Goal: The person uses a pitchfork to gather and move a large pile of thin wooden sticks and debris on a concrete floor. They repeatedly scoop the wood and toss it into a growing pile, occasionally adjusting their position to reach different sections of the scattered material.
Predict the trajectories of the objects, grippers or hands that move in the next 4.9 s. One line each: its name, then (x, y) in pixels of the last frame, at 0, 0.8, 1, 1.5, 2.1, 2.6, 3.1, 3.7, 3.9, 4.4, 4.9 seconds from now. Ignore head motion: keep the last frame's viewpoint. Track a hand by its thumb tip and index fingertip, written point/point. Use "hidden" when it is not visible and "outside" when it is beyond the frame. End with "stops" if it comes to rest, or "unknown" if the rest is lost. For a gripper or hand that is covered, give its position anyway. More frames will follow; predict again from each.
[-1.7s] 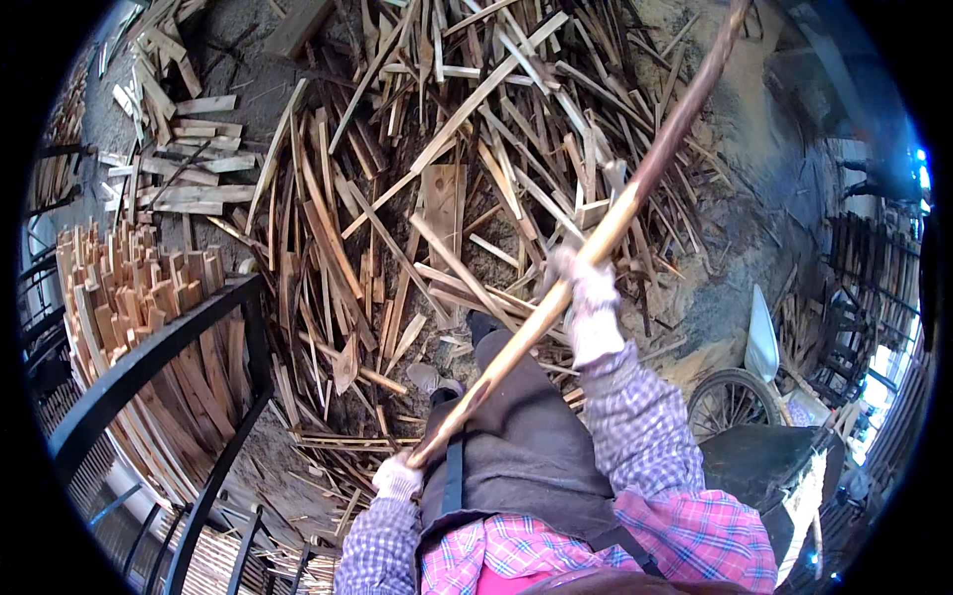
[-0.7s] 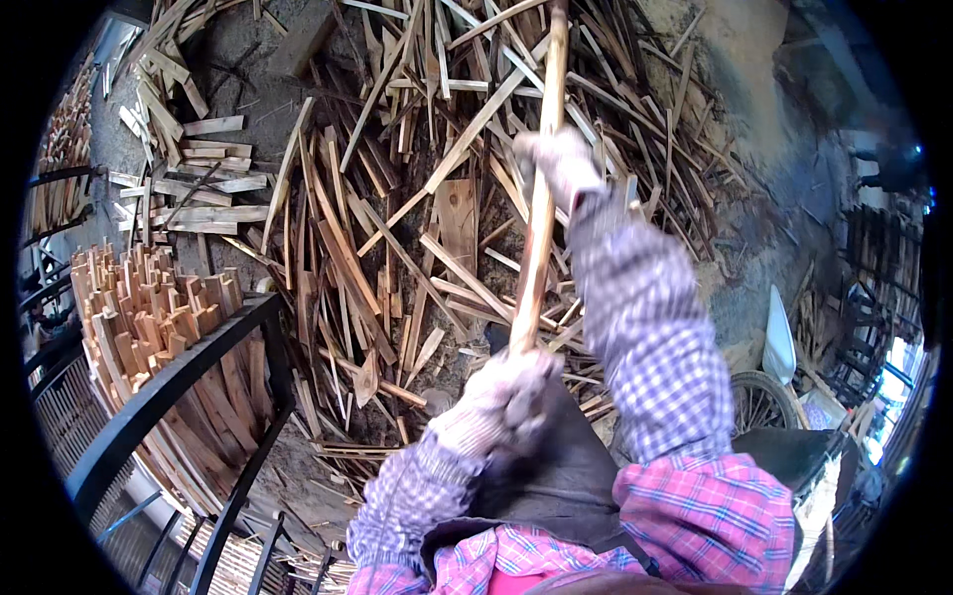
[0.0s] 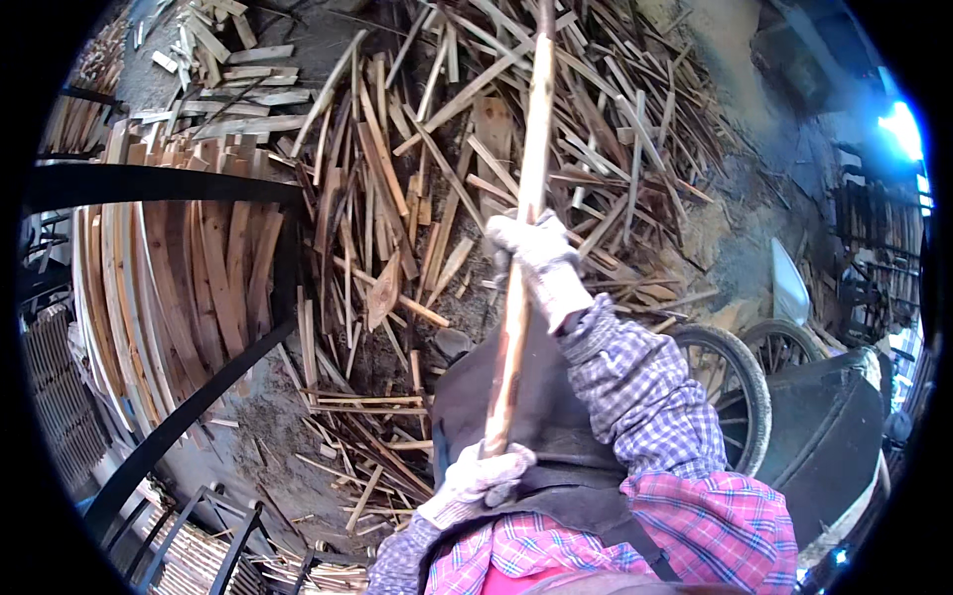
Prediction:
long wooden-handled pitchfork: (533, 171) (553, 111) (544, 166) (503, 303) (556, 152) (642, 84) (625, 191) (572, 273) (591, 217) (591, 250) (505, 431)
pile of thin wooden sticks: (558, 74) (558, 74) (523, 82) (478, 133) (492, 135) (492, 135) (492, 135) (492, 135) (492, 135) (473, 180) (515, 273)
left hand: (522, 460)/(528, 459) (565, 374)/(558, 383) (546, 430)/(522, 433) (454, 558)/(436, 557) (498, 430)/(488, 426) (636, 159)/(644, 167) (604, 343)/(614, 349) (511, 489)/(521, 495) (538, 477)/(536, 486) (544, 505)/(535, 508) outside
right hand: (496, 224)/(508, 225) (534, 83)/(537, 90) (526, 121)/(531, 125) (460, 344)/(469, 333) (538, 150)/(547, 148) (620, 97)/(625, 102) (589, 227)/(600, 218) (519, 322)/(539, 309) (569, 180)/(573, 182) (581, 183)/(581, 185) (478, 456)/(492, 445)

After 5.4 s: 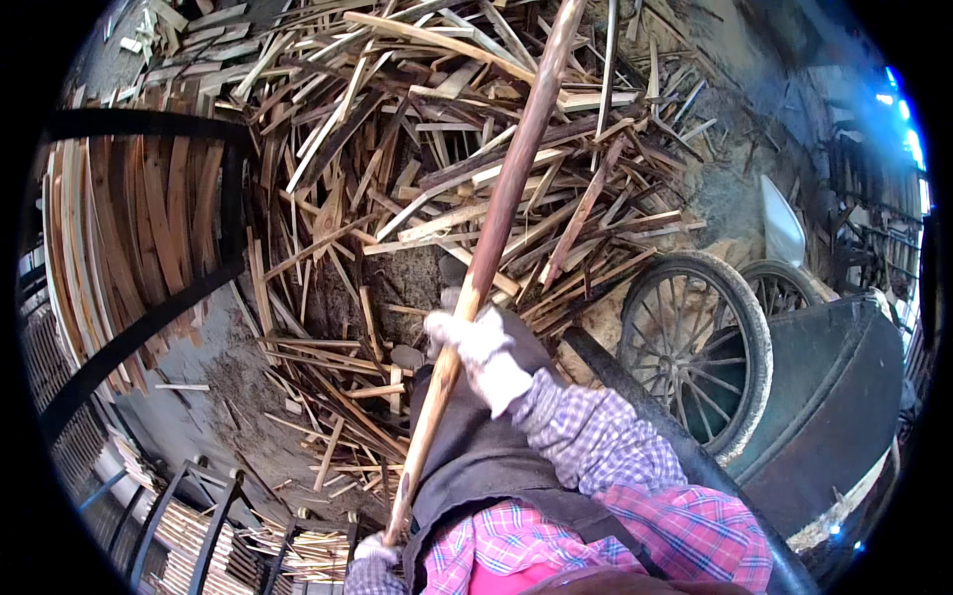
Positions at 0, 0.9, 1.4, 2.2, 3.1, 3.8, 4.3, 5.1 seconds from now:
long wooden-handled pitchfork: (468, 305) (522, 176) (477, 295) (502, 266) (466, 459) (472, 396) (483, 445) (474, 230)
pile of thin wooden sticks: (462, 149) (462, 149) (462, 149) (431, 227) (379, 389) (444, 331) (417, 368) (396, 232)
left hand: (406, 547)/(396, 542) (476, 360)/(496, 365) (422, 540)/(432, 533) (473, 502)/(463, 502) (447, 593)/(444, 591) (427, 583)/(406, 577) outside/(425, 594) (439, 451)/(429, 453)
right hand: (430, 319)/(448, 301) (487, 198)/(492, 202) (408, 380)/(432, 354) (517, 157)/(522, 162) (468, 389)/(473, 390) (471, 339)/(472, 347) (472, 421)/(474, 424) (452, 245)/(454, 253)

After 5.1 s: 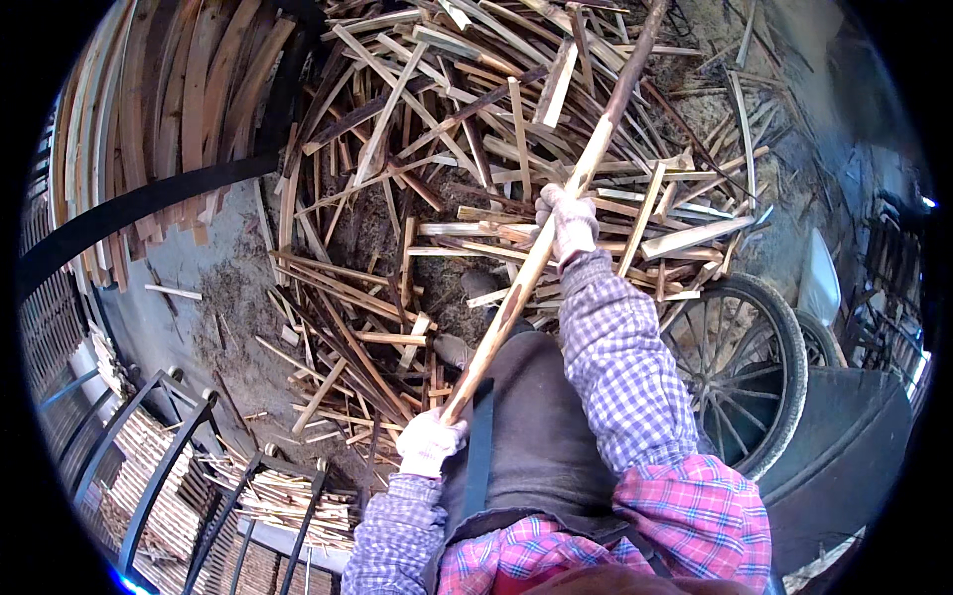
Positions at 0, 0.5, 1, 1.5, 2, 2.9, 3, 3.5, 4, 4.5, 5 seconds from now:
long wooden-handled pitchfork: (578, 181) (599, 230) (559, 50) (562, 111) (575, 133) (461, 290) (480, 296) (487, 347) (485, 366) (480, 334) (485, 445)
pile of thin wooden sticks: (521, 156) (521, 156) (521, 156) (521, 156) (521, 156) (458, 212) (491, 187) (467, 242) (503, 213) (492, 197) (448, 318)
left hand: (464, 425)/(448, 425) (461, 438)/(448, 425) (532, 190)/(547, 201) (538, 355)/(548, 351) (567, 388)/(585, 401) (428, 544)/(424, 548) (431, 525)/(423, 517) (444, 528)/(424, 514) (425, 545)/(416, 541) (413, 528)/(395, 522) (416, 564)/(406, 558)
right hand: (548, 190)/(547, 201) (553, 249)/(551, 263) (519, 73)/(522, 87) (523, 229)/(566, 225) (548, 143)/(554, 148) (427, 300)/(440, 295) (474, 222)/(481, 222) (478, 272)/(484, 274) (465, 355)/(469, 358) (470, 291)/(471, 297) (440, 467)/(445, 459)

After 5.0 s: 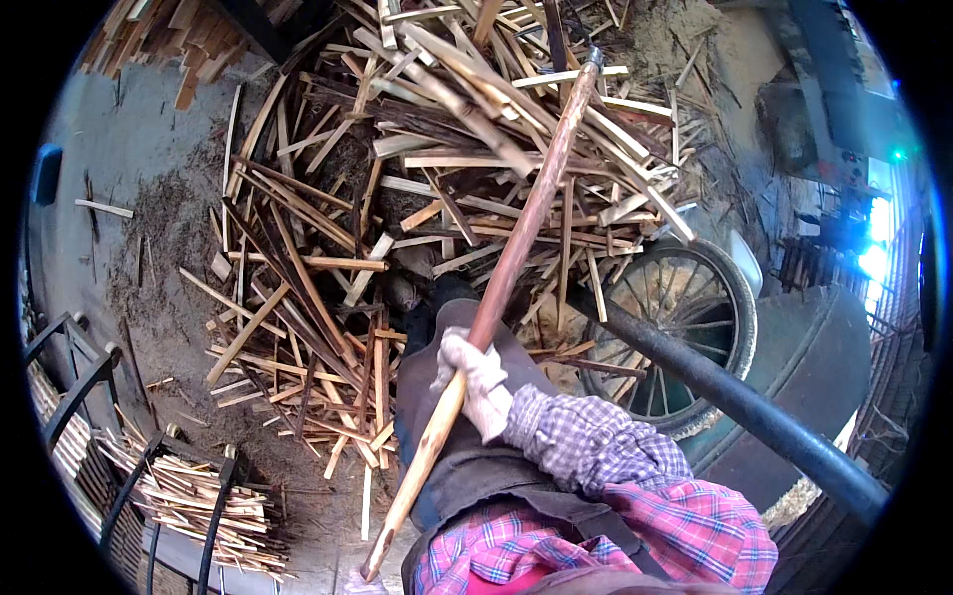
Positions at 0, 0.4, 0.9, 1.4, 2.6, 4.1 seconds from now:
long wooden-handled pitchfork: (475, 350) (486, 284) (465, 315) (506, 297) (542, 326) (584, 131)
left hand: (369, 550)/(355, 544) (378, 495)/(366, 488) (288, 507)/(278, 508) (299, 496)/(284, 483) (304, 512)/(286, 496) (427, 280)/(413, 253)
right hand: (446, 342)/(449, 337) (476, 251)/(478, 258) (460, 294)/(459, 304) (515, 253)/(513, 261) (555, 286)/(552, 299) (680, 368)/(670, 369)

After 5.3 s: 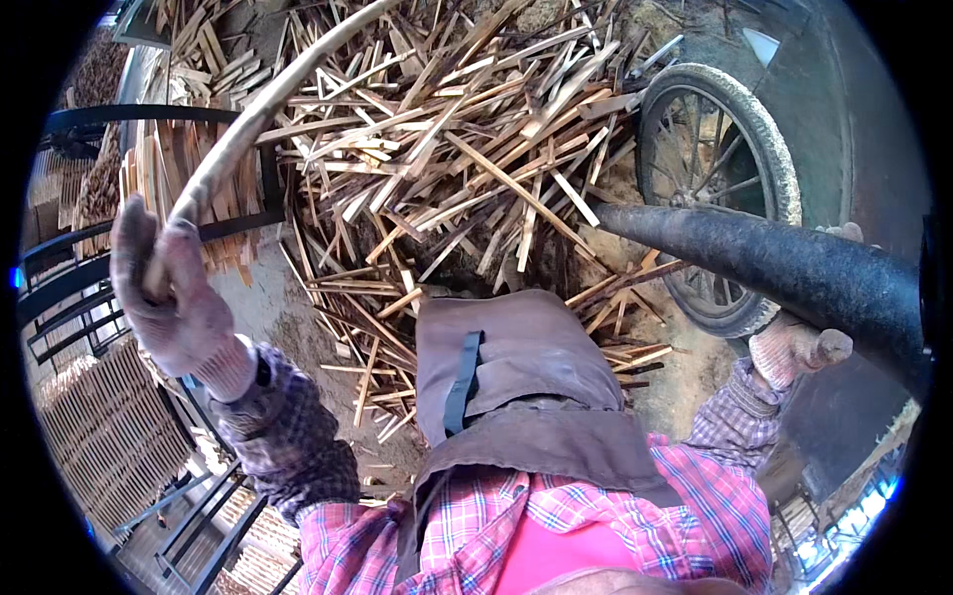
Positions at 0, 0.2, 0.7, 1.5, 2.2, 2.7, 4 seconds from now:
long wooden-handled pitchfork: (290, 82) (288, 33) outside outside hidden outside hidden
left hand: (173, 235)/(143, 206) (102, 199)/(106, 126) unknown
right hand: (841, 320)/(862, 244) (843, 329)/(862, 243) (855, 327)/(855, 246) (706, 311)/(683, 322) outside outside outside

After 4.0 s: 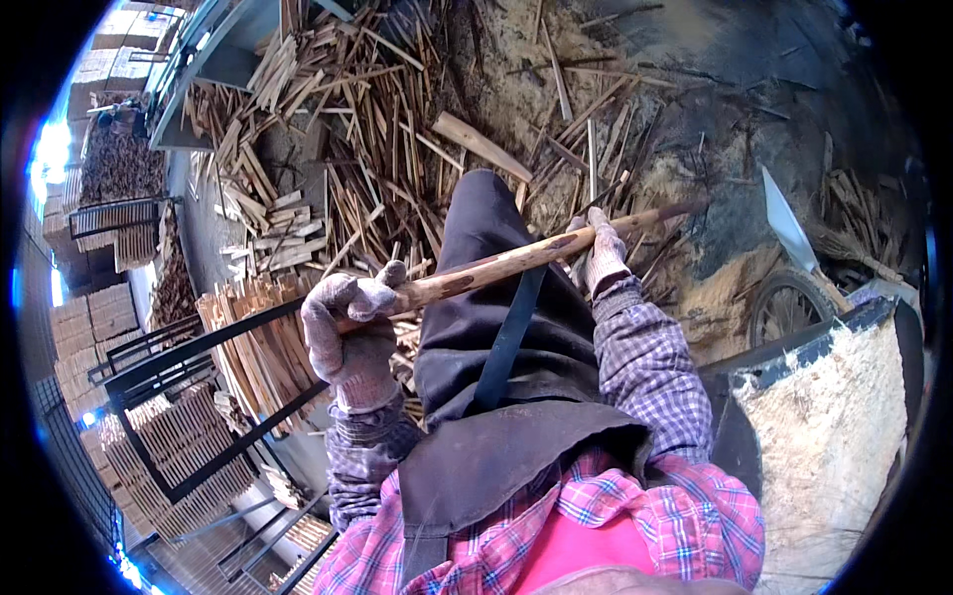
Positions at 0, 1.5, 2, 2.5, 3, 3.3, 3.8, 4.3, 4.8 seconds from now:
long wooden-handled pitchfork: (558, 245) (475, 45) (507, 1) (434, 0) outside outside outside outside (460, 9)
left hand: (303, 316)/(345, 281) (326, 4)/(339, 2) (382, 11)/(378, 4) (296, 103)/(288, 108) (428, 103)/(427, 125) (445, 19)/(444, 30) outside outside/(464, 1) (519, 73)/(514, 85)
right hand: (598, 207)/(592, 216) (598, 98)/(587, 101) (609, 19)/(605, 30) outside outside outside outside outside (434, 11)/(439, 13)

